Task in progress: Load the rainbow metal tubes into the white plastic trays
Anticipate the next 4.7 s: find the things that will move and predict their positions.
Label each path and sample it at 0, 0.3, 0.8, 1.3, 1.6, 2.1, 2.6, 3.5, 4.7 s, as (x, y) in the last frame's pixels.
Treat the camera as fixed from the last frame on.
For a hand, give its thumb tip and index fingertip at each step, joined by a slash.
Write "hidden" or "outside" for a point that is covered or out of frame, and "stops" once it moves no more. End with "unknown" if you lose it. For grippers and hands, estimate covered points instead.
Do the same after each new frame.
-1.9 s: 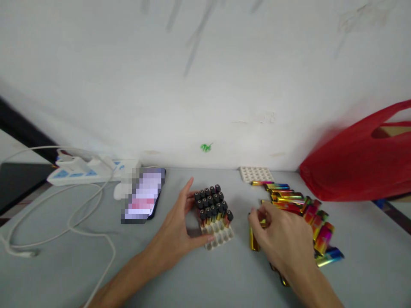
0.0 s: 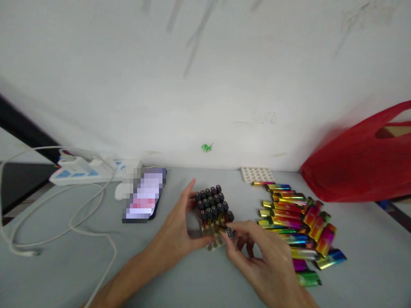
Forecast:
pink-gold metal tube: (264, 184) (264, 184) (264, 184) (264, 184) (263, 183) (246, 184) (240, 201) (242, 229) (230, 222)
right hand: (228, 233)/(227, 230) (228, 232)/(228, 232) (225, 232)/(225, 231) (256, 204)/(255, 191) (256, 199)/(255, 182) (249, 204)/(238, 188) (246, 203)/(244, 195) (244, 229)/(243, 230) (234, 229)/(227, 226)

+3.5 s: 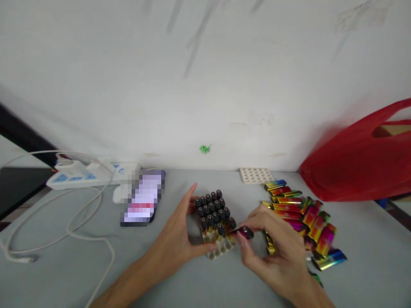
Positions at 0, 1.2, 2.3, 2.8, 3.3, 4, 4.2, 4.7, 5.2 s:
pink-gold metal tube: (241, 232) (229, 225) (228, 235) (228, 235) (227, 227) hidden hidden hidden hidden
blue-gold metal tube: hidden hidden hidden hidden hidden (264, 220) (258, 217) (259, 213) (242, 244)
right hand: (243, 231)/(242, 233) (233, 232)/(226, 229) (229, 242)/(228, 240) (228, 242)/(227, 230) (244, 217)/(237, 210) (261, 219)/(261, 221) (253, 218)/(254, 218) (275, 211)/(264, 209) (235, 252)/(236, 259)

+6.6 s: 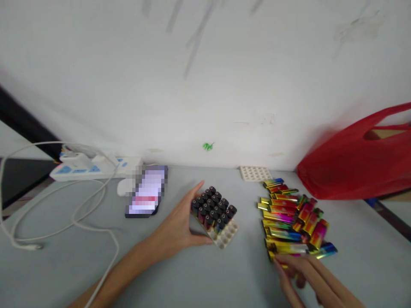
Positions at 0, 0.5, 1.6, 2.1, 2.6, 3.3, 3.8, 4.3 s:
magenta-gold metal tube: (286, 258) hidden (243, 234) (234, 238) (228, 233) (229, 231) (227, 233) (225, 231)

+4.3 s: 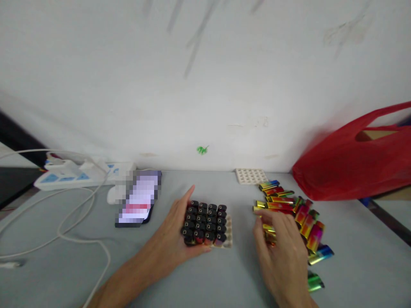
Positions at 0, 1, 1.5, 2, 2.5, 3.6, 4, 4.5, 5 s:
red-gold metal tube: (275, 206) (261, 209) (239, 226) (234, 239) (231, 239) (231, 225) stops
blue-gold metal tube: hidden hidden hidden hidden (265, 204) (262, 205) (246, 215) (243, 221) (248, 224)
right hand: (258, 222)/(257, 215) (264, 212)/(262, 207) (250, 230)/(247, 221) (246, 243)/(239, 239) (236, 246)/(230, 234) (258, 220)/(254, 210) (248, 227)/(237, 217) (245, 223)/(241, 214) (247, 222)/(246, 222)

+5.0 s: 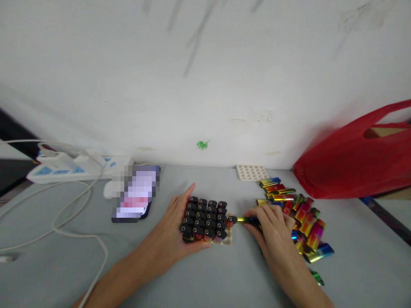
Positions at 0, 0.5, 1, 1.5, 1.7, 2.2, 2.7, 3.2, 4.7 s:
blue-gold metal tube: (248, 221) (262, 232) (231, 242) (231, 238) stops
red-gold metal tube: (267, 209) (267, 209) (267, 209) (267, 209) (262, 210) (244, 215) (244, 218) (242, 204) (242, 204)
magenta-gold metal tube: (272, 217) (272, 217) (272, 217) (272, 217) hidden hidden hidden (268, 218) (256, 215)
right hand: (246, 219)/(246, 218) (255, 232)/(255, 227) (233, 250)/(228, 239) (266, 214)/(263, 212) (261, 217)/(257, 212) (250, 221)/(246, 208) (245, 217)/(244, 213) (266, 217)/(268, 208) (262, 216)/(257, 211)

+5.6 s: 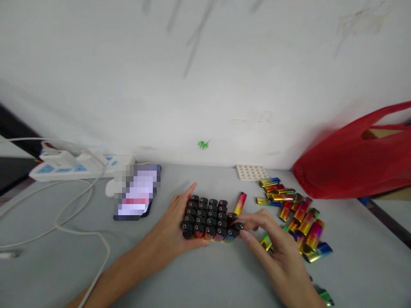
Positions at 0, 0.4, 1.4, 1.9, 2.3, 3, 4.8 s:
magenta-gold metal tube: (238, 227) (233, 227) (233, 227) (233, 227) (233, 227) (234, 229) (238, 238)
green-gold metal tube: (265, 243) (265, 243) (241, 208) (242, 211) (237, 215) hidden (231, 222)
left hand: (207, 238)/(197, 183) (208, 239)/(197, 184) (204, 237)/(196, 184) (205, 228)/(192, 179) (202, 231)/(195, 179) (208, 233)/(190, 179) (216, 242)/(191, 182)
right hand: (244, 233)/(238, 220) (273, 235)/(267, 226) (240, 209)/(239, 217) (235, 212)/(234, 221) (238, 213)/(235, 225) (238, 234)/(230, 226) (242, 252)/(241, 250)

